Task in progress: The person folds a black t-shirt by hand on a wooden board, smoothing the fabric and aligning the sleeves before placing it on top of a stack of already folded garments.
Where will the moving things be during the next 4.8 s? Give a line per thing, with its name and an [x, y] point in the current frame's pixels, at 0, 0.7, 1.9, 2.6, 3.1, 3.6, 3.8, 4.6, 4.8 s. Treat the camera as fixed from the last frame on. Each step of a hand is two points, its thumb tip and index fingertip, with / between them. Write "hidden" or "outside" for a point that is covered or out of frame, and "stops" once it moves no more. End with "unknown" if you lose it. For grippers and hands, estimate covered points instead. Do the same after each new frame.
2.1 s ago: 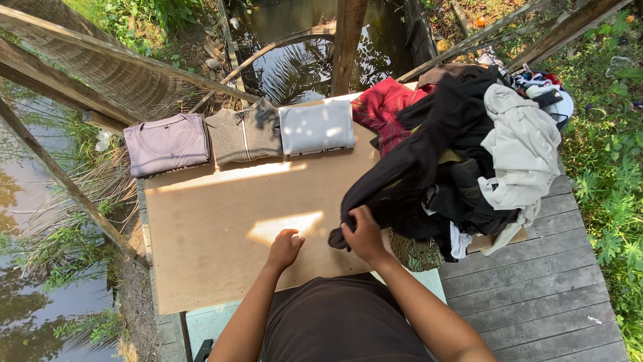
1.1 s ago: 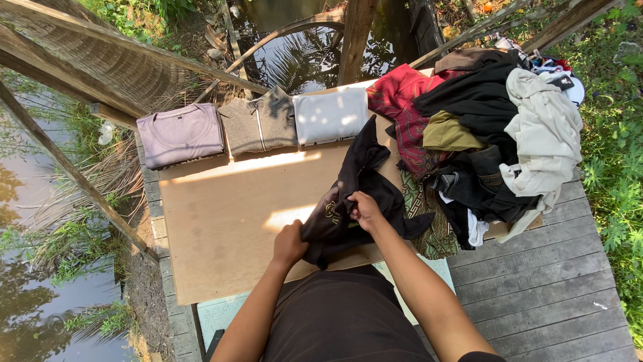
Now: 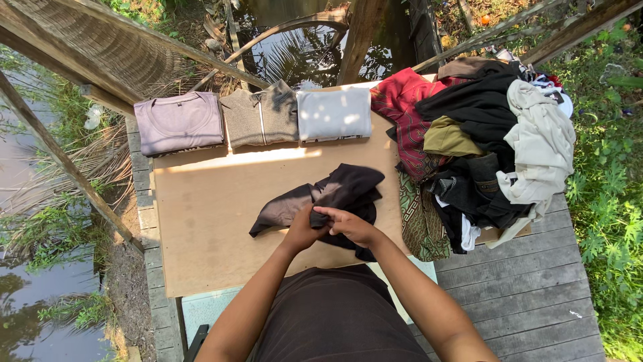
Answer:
black t-shirt with yellow print: [330, 201] [292, 226] [291, 189] [292, 203] [291, 212] [292, 215] [297, 218] [288, 205] [289, 201]
left hand: [331, 228]/[323, 208] [250, 217]/[258, 203] [259, 232]/[247, 238] [204, 234]/[201, 235] [226, 258]/[229, 254] [209, 240]/[211, 247] [209, 252]/[212, 263] [202, 247]/[179, 234] [204, 243]/[207, 234]
right hand: [334, 231]/[315, 209] [341, 239]/[342, 222] [375, 220]/[378, 204] [387, 205]/[391, 197] [366, 246]/[378, 241] [380, 214]/[380, 214] [393, 223]/[391, 222] [400, 222]/[392, 201] [394, 211]/[394, 202]

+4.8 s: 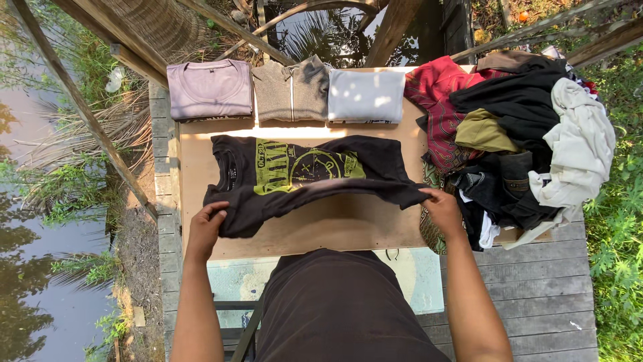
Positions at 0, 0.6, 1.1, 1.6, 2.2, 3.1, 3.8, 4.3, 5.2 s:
black t-shirt with yellow print: [313, 179] [325, 182] [315, 182] [321, 182] [323, 187] [316, 194] [315, 196] [319, 197] [311, 182]
left hand: [225, 212]/[228, 204] [174, 164]/[168, 126] [251, 222]/[216, 220] [250, 216]/[253, 207] [236, 235]/[223, 269] [232, 236]/[219, 246] [246, 169]/[227, 158] [252, 166]/[243, 165] [231, 151]/[206, 141]
right hand: [418, 200]/[418, 191] [456, 141]/[451, 132] [387, 212]/[412, 201] [385, 208]/[383, 194] [406, 229]/[411, 225] [402, 219]/[413, 214] [380, 167]/[385, 154] [396, 160]/[397, 154] [390, 143]/[405, 126]

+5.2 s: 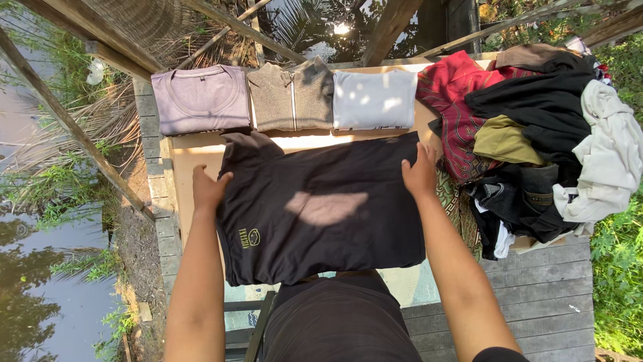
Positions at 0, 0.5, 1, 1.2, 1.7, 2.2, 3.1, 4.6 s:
left hand: [230, 173]/[202, 163] [230, 214]/[225, 216] [218, 210]/[214, 210] [231, 227]/[214, 232] [238, 260]/[236, 265] [231, 268]/[216, 278] [237, 281]/[237, 273] [230, 180]/[208, 174]
right hand: [404, 161]/[421, 142] [403, 212]/[415, 216] [413, 213]/[416, 215] [411, 232]/[412, 232] [412, 243]/[413, 242] [413, 253]/[411, 252] [408, 254]/[417, 250] [395, 167]/[411, 154]

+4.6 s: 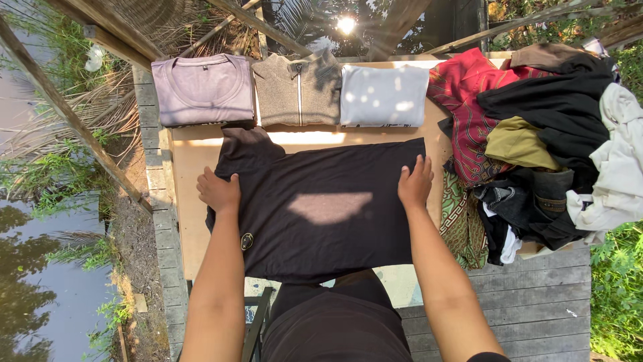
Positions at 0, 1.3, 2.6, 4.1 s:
left hand: [233, 176]/[210, 169] [313, 215]/[309, 195] [299, 188]/[283, 163] [287, 226]/[270, 203]
right hand: [403, 168]/[419, 155] [310, 212]/[310, 191] [314, 195]/[320, 169] [383, 212]/[402, 191]

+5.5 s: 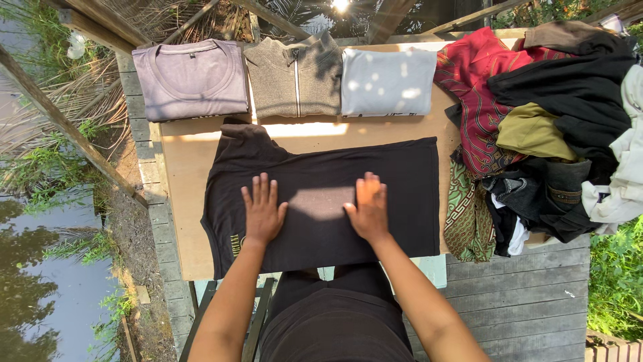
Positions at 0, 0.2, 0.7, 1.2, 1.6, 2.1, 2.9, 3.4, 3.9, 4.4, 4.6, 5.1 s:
black t-shirt with yellow print: [321, 206] [321, 203] [322, 202] [327, 200] [325, 202] [321, 215] [326, 230] stops
left hand: [286, 203]/[273, 180] [308, 196]/[298, 171] [308, 192]/[298, 166] [263, 164]/[251, 142] [231, 145]/[223, 138] [225, 196]/[213, 198] [240, 250]/[238, 248] [238, 262]/[242, 251] [256, 267]/[254, 253] [277, 276]/[274, 265] [297, 258]/[286, 228] [237, 217]/[222, 217]
right hand: [346, 206]/[361, 180] [309, 197]/[312, 172] [397, 171]/[415, 147] [415, 156]/[423, 133] [419, 149]/[418, 144] [429, 179]/[430, 171] [434, 215]/[433, 208] [434, 214]/[433, 208] [430, 214]/[433, 211] [433, 211]/[451, 200] [434, 204]/[449, 198] [434, 194]/[435, 195]

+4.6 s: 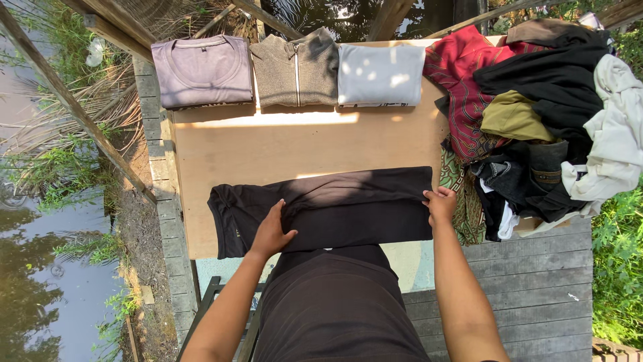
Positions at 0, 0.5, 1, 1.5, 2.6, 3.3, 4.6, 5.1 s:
black t-shirt with yellow print: [321, 209] [324, 209] [327, 207] [324, 205] [317, 193] [313, 198] [317, 202] [314, 204]
left hand: [294, 231]/[284, 203] [241, 193]/[227, 193] [232, 179]/[229, 186] [217, 174]/[218, 178] [228, 171]/[209, 172] [273, 202]/[275, 196] [208, 169]/[196, 176] [249, 221]/[238, 223]
right hand: [423, 188]/[438, 183] [423, 178]/[424, 181] [423, 166]/[418, 171] [426, 165]/[421, 166] [418, 155]/[419, 159] [414, 177]/[418, 169] [414, 180]/[416, 182] [414, 182]/[415, 183]

